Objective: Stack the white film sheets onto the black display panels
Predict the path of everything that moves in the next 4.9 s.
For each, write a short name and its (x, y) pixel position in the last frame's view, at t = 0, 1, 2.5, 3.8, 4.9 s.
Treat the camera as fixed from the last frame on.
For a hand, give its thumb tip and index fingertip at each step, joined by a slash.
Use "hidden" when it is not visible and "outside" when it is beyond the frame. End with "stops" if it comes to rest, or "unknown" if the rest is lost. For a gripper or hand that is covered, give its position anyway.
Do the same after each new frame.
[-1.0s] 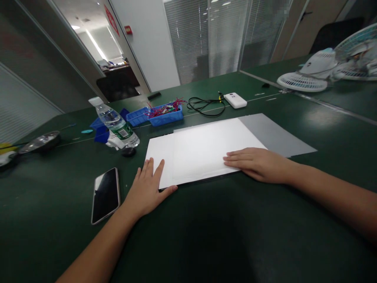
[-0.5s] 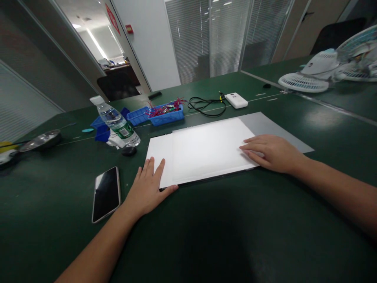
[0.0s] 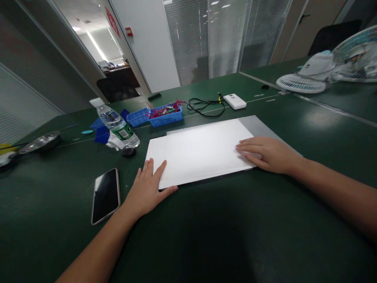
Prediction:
black display panel: hidden hidden hidden (205, 153) (212, 149)
translucent film sheet: (227, 146) (209, 150) (204, 151) (205, 150) (211, 146)
left hand: (175, 185)/(163, 162) (176, 186)/(160, 165) (160, 174)/(158, 164) (172, 180)/(159, 163) (172, 184)/(168, 163)
right hand: (244, 156)/(234, 153) (245, 152)/(240, 149) (244, 153)/(237, 148) (261, 130)/(256, 129) (274, 127)/(267, 123)

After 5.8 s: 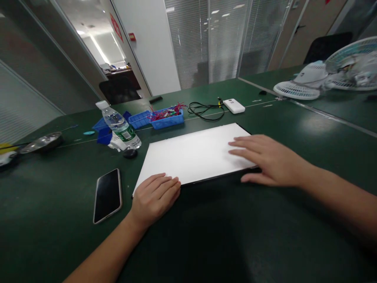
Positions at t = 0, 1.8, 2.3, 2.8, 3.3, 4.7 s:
black display panel: (201, 156) (322, 161) (319, 164) (322, 166) (316, 167) (260, 189)
translucent film sheet: (201, 152) (339, 142) (338, 140) (341, 139) (337, 137) hidden
left hand: (178, 186)/(183, 187) (300, 157)/(298, 157) (304, 156)/(300, 153) (303, 158)/(299, 156) (304, 159)/(298, 160) (198, 194)/(205, 188)

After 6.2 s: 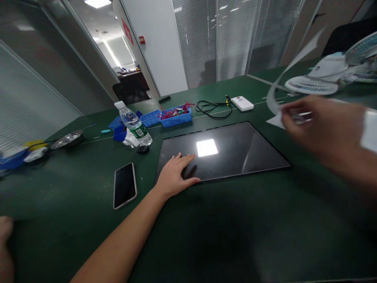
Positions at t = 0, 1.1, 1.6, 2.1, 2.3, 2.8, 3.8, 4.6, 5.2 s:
translucent film sheet: hidden (235, 148) (219, 155) (212, 154) (211, 154) (215, 153) (216, 149) stops
left hand: (200, 180)/(193, 155) (182, 166)/(174, 155) (178, 166)/(175, 155) (168, 166)/(171, 156) (172, 164)/(168, 157) (174, 164)/(169, 160) (187, 173)/(172, 156) stops

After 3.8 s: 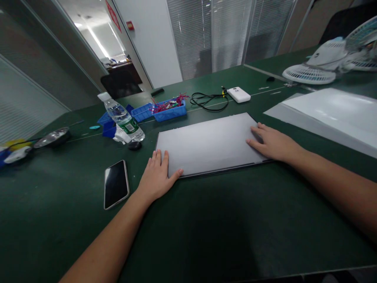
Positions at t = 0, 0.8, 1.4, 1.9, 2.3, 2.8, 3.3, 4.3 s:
glossy white film sheet: (338, 112) (338, 112) (338, 112) (329, 116) (329, 117) (324, 118) (323, 119) (240, 140)
left hand: (181, 169)/(166, 152) (180, 168)/(168, 152) (180, 168)/(168, 152) (180, 168)/(168, 152) (180, 168)/(169, 152) (180, 167)/(168, 152) (180, 168)/(168, 152) (173, 166)/(168, 152)
right hand: (246, 139)/(250, 128) (252, 131)/(259, 122) (291, 119)/(316, 121) (293, 121)/(299, 121) (284, 119)/(304, 117) (284, 121)/(293, 118) (293, 117)/(298, 113) (230, 169)/(217, 155)

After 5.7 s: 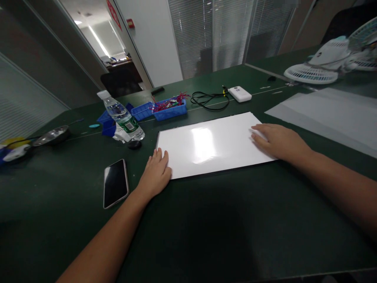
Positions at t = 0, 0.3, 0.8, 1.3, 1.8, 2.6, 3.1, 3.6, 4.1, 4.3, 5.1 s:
translucent film sheet: (332, 115) (332, 115) (332, 115) (332, 115) (332, 115) (343, 117) (332, 114) (279, 137) (249, 138) (238, 140) (220, 145)
left hand: (169, 166)/(167, 153) (172, 164)/(165, 153) (176, 164)/(167, 153) (177, 164)/(165, 151) (177, 164)/(166, 151) (177, 164)/(167, 151) (177, 165)/(167, 151) (177, 165)/(167, 151) (176, 162)/(167, 152) (179, 164)/(167, 151) (174, 164)/(166, 151)
right hand: (251, 136)/(250, 129) (250, 137)/(249, 131) (247, 144)/(242, 131) (246, 143)/(244, 131) (282, 119)/(298, 108) (299, 126)/(295, 118) (301, 115)/(304, 112) (244, 144)/(242, 145) (234, 164)/(225, 163) (233, 169)/(220, 168) (253, 136)/(253, 137)

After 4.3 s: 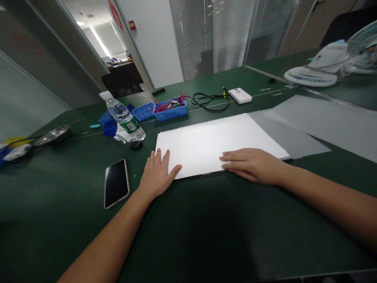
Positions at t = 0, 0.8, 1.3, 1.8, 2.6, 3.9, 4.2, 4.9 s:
translucent film sheet: (239, 141) (221, 145) (211, 147) stops
translucent film sheet: (335, 123) (335, 123) (335, 123) (335, 123) (335, 123) hidden (316, 97) (247, 141)
left hand: (179, 164)/(168, 152) (174, 164)/(166, 151) (169, 162)/(163, 150) (171, 159)/(164, 148) (164, 166)/(166, 151) (176, 166)/(168, 153) stops
right hand: (233, 170)/(220, 169) (253, 137)/(253, 139) (247, 148)/(240, 145) (245, 150)/(236, 143) (244, 152)/(235, 144) unknown

